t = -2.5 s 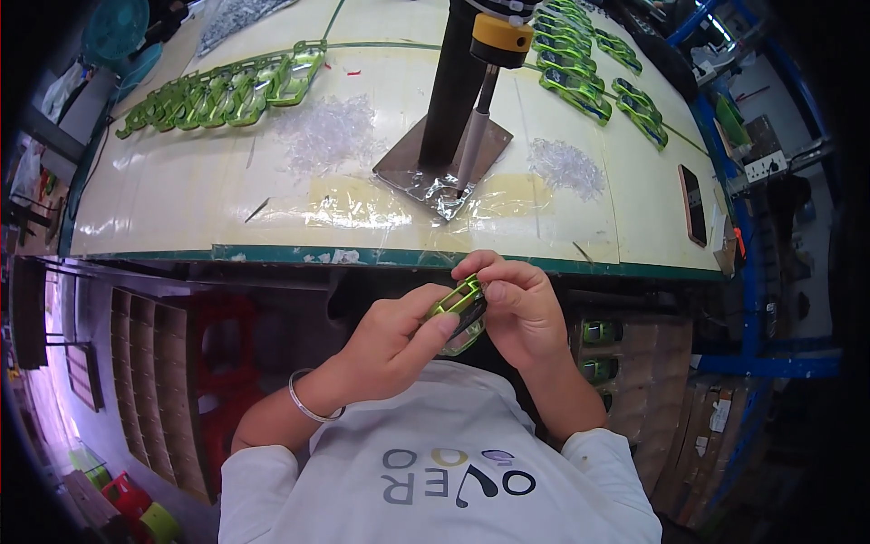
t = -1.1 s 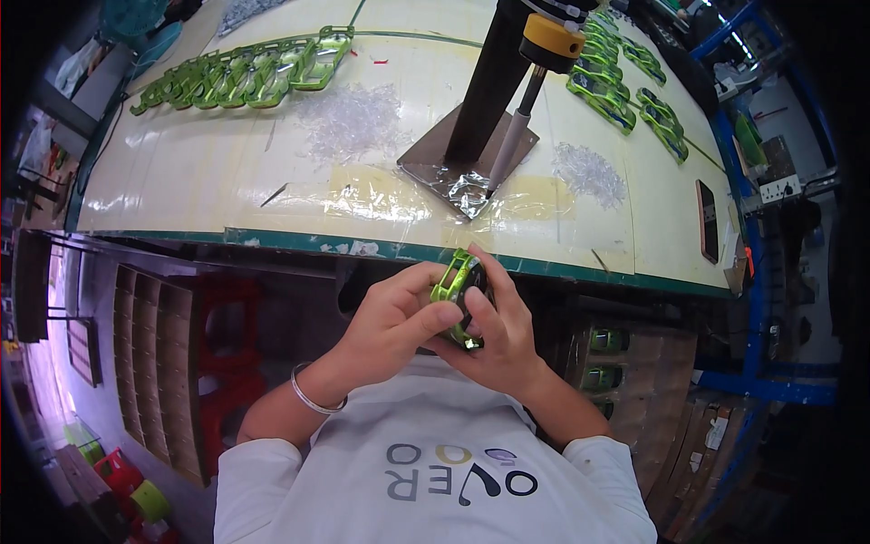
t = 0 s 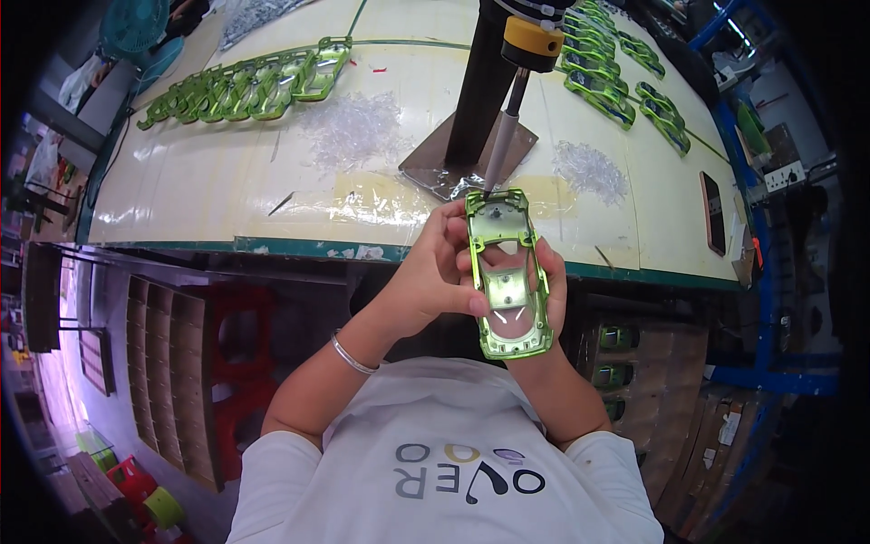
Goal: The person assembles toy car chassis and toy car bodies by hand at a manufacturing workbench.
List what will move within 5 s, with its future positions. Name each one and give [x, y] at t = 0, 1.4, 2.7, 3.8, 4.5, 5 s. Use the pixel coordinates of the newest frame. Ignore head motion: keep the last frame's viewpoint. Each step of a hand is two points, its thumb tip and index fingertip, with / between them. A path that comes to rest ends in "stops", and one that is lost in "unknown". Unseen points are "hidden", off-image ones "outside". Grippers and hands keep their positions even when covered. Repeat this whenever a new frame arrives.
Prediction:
green toy car body: [507, 276] [533, 266] [534, 240] [641, 190] [600, 100] [596, 84]
left hand: [498, 314]/[476, 202] [525, 264]/[488, 198] [495, 360]/[457, 205] outside unknown
right hand: [552, 239]/[485, 215] [585, 225]/[503, 215] [562, 202]/[503, 212] [664, 172]/[633, 156] [603, 117]/[592, 88] [608, 97]/[612, 73]

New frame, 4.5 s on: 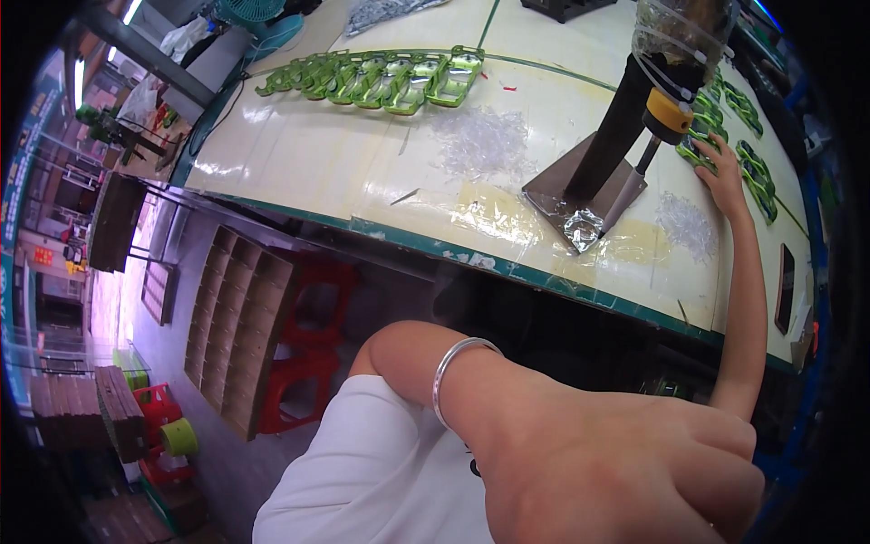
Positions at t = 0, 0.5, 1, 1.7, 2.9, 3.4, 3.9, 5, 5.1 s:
green toy car body: [701, 154] [699, 136] [707, 148] stops
green toy car body: [413, 83] [413, 83] [413, 83] [413, 83] [413, 83] [418, 83] [410, 73] [529, 346] [528, 348]
right hand: [702, 171]/[696, 140] [709, 150]/[715, 127] [689, 253]/[702, 222] [603, 333]/[619, 301] [560, 360]/[564, 339] [550, 365]/[552, 347] [543, 367]/[545, 351] [520, 359]/[520, 312] [519, 361]/[519, 313]

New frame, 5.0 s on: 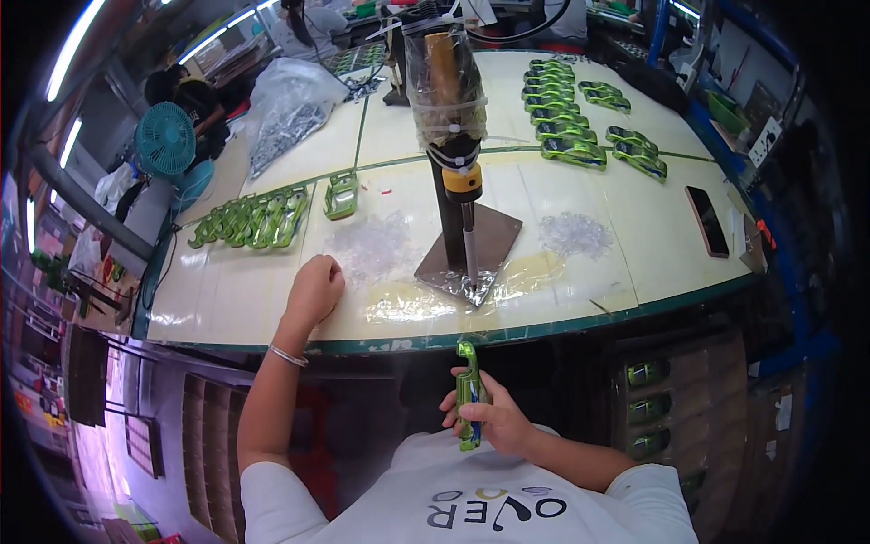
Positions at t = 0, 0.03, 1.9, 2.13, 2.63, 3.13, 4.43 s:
green toy car body: [469, 396] [469, 397] [479, 374] [481, 371] [485, 372] [487, 386] [504, 374]
left hand: [335, 274]/[335, 276] [334, 274]/[334, 276] [450, 387]/[454, 361] [448, 387]/[454, 363] [460, 400]/[462, 359] [457, 398]/[465, 384] [480, 382]/[491, 375]
right hand: [465, 409]/[455, 372] [465, 411]/[455, 373] [482, 408]/[490, 334] [487, 405]/[492, 333] [480, 413]/[489, 346] [499, 412]/[492, 357] [519, 401]/[515, 338]

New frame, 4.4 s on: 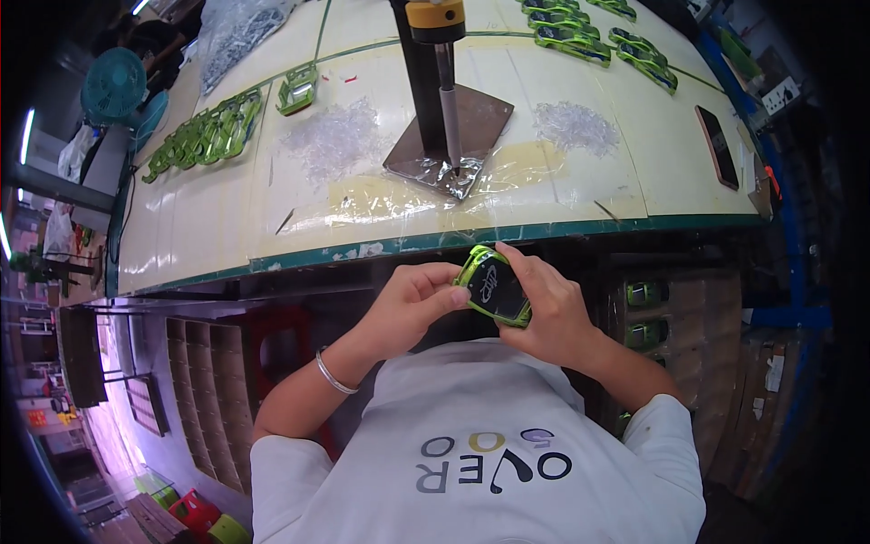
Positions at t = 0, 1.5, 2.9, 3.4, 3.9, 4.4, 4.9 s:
green toy car body: [495, 287] [469, 304] [487, 294] [487, 301] [477, 284] [476, 288] [480, 310]
left hand: [465, 296]/[478, 287] [423, 283]/[445, 282] [470, 287]/[477, 282] [477, 298]/[480, 284] [457, 280]/[466, 275] [474, 310]/[448, 258] [487, 313]/[476, 249]
right hand: [510, 318]/[506, 242] [622, 134]/[616, 133] [522, 262]/[517, 261] [517, 276]/[510, 245] [487, 312]/[500, 230] [471, 326]/[458, 292] [475, 352]/[476, 271]

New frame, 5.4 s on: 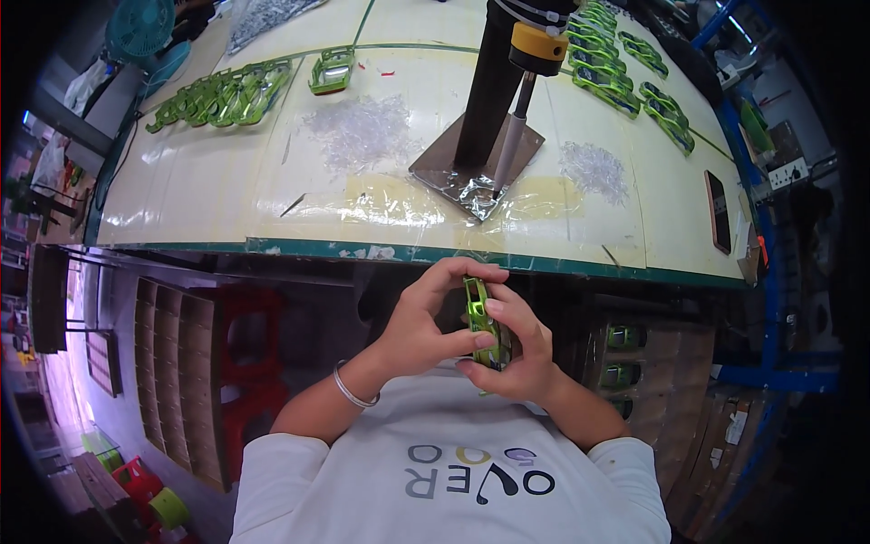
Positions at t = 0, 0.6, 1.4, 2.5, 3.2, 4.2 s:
green toy car body: [485, 329] [519, 265] [537, 260] [545, 239] [557, 239] [646, 142]
left hand: [490, 340]/[491, 267] [511, 302]/[482, 197] [529, 282]/[494, 194] [516, 354]/[468, 209] [527, 373]/[471, 205] [441, 322]/[447, 279]
right hand: [464, 365]/[487, 304] [552, 226]/[508, 196] [580, 219]/[507, 203] [563, 201]/[522, 218] [570, 200]/[523, 211] [634, 142]/[641, 120]

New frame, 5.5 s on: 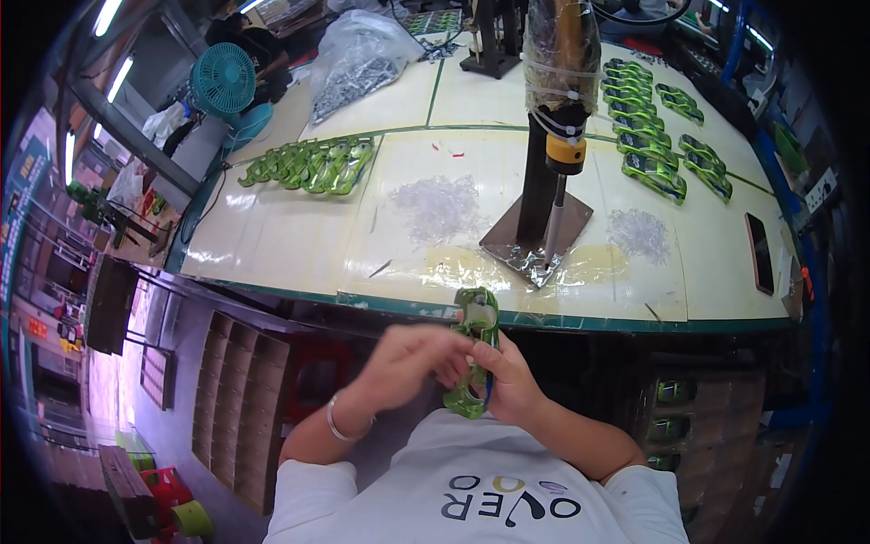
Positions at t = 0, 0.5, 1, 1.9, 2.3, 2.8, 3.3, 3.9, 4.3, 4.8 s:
green toy car body: [473, 351] [507, 373] [504, 378] [547, 369] [556, 344] [553, 355] [548, 355] [542, 372] [536, 385] [525, 407]
left hand: [447, 339]/[467, 350] [382, 209]/[377, 213] [383, 225]/[386, 222] [401, 274]/[401, 273] [496, 361]/[506, 337] [523, 377]/[525, 351] [518, 376]/[522, 350] [508, 380]/[511, 355] [497, 375]/[512, 362] [494, 394]/[512, 379]
right hand: [482, 345]/[460, 316] [507, 368]/[493, 340] [498, 374]/[487, 348] [527, 384]/[536, 328] [530, 378]/[567, 306] [531, 381]/[567, 319] [529, 387]/[556, 322] [525, 398]/[552, 348] [653, 280]/[661, 271] [680, 240]/[684, 243]

